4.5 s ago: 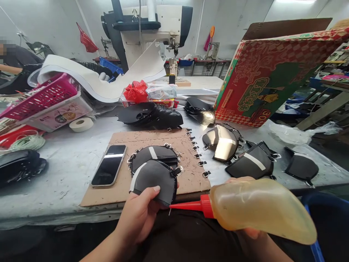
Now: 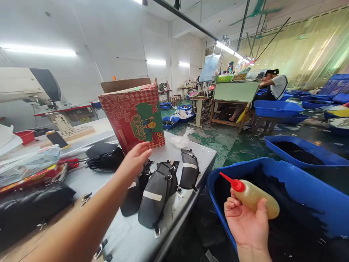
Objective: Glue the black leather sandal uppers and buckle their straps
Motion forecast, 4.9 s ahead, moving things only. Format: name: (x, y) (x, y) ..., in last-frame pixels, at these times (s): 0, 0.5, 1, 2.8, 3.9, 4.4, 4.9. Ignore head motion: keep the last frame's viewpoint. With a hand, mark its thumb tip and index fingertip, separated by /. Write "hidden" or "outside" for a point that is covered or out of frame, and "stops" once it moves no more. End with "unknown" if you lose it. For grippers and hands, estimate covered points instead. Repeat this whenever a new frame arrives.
glue squeeze bottle with red nozzle: (253, 197) (207, 174) (207, 173) outside outside outside outside
right hand: (266, 201)/(240, 187) (212, 170)/(198, 168) (211, 174)/(193, 170) outside outside outside outside

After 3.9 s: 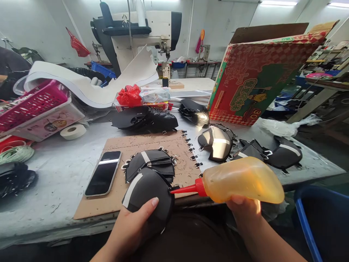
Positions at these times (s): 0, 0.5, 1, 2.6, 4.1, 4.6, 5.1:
glue squeeze bottle with red nozzle: (238, 182) (239, 199) (246, 189) (256, 185) hidden outside outside
black leather sandal upper: (148, 198) (148, 192) (143, 205) (154, 202) (158, 192) (200, 132) (206, 132)
left hand: (160, 193)/(150, 178) (155, 188)/(149, 172) (130, 181)/(141, 177) (169, 185)/(170, 181) (174, 182)/(176, 180) (202, 113)/(201, 109) (197, 113)/(198, 116)
right hand: (237, 193)/(225, 175) (231, 223)/(224, 187) (234, 203)/(235, 179) (253, 200)/(238, 178) unknown

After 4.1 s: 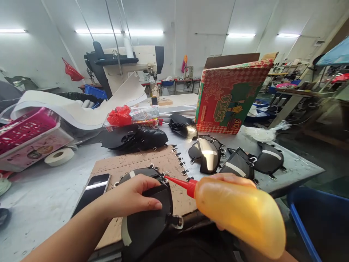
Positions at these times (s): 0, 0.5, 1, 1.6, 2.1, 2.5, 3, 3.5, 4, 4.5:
glue squeeze bottle with red nozzle: hidden (329, 185) (348, 191) (283, 176) (239, 185) (225, 186) (217, 181) (229, 193) (230, 193) (226, 189)
black leather sandal upper: (147, 218) (186, 150) (196, 146) (199, 151) stops
black leather sandal upper: (139, 173) (139, 173) (139, 173) (139, 173) (141, 194) (144, 200) (140, 195) (144, 207) stops
left hand: (162, 205)/(165, 202) (185, 131)/(185, 128) (186, 128)/(187, 131) (150, 168)/(147, 158) (119, 207)/(143, 182) (116, 209)/(149, 197) (147, 206)/(146, 202) (150, 210)/(148, 190) (149, 214)/(145, 192) (145, 215)/(145, 198)

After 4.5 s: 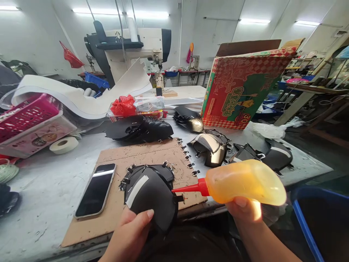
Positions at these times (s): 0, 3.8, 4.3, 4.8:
glue squeeze bottle with red nozzle: (241, 183) hidden hidden (346, 181)
black leather sandal upper: (152, 199) (153, 210) (154, 212) (171, 160)
left hand: (155, 205)/(152, 188) (157, 196)/(162, 175) (158, 199)/(161, 177) (166, 146)/(170, 139)

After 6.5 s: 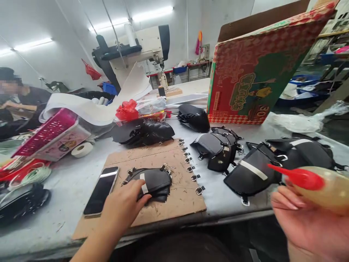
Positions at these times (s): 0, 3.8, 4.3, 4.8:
glue squeeze bottle with red nozzle: (324, 188) (230, 233) (241, 215) (233, 215)
black leather sandal upper: (149, 180) (115, 234) (114, 205) (111, 251)
left hand: (146, 191)/(145, 185) (129, 222)/(142, 203) (125, 197)/(129, 181) (140, 215)/(150, 203)
right hand: outside/(319, 184) outside/(220, 204) (247, 246)/(233, 195) (219, 238)/(221, 200)

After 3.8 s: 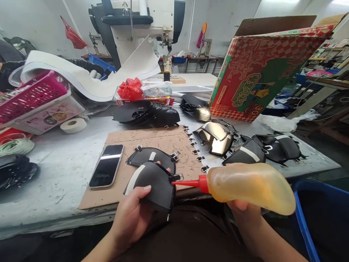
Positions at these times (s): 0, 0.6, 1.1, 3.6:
glue squeeze bottle with red nozzle: (245, 186) (267, 166) (260, 166) outside
black leather sandal upper: (151, 187) (145, 165) (156, 196) (194, 143)
left hand: (154, 183)/(160, 172) (148, 163)/(148, 150) (166, 176)/(172, 169) (200, 125)/(198, 116)
right hand: (233, 210)/(235, 169) (273, 183)/(257, 155) (246, 184)/(249, 158) outside

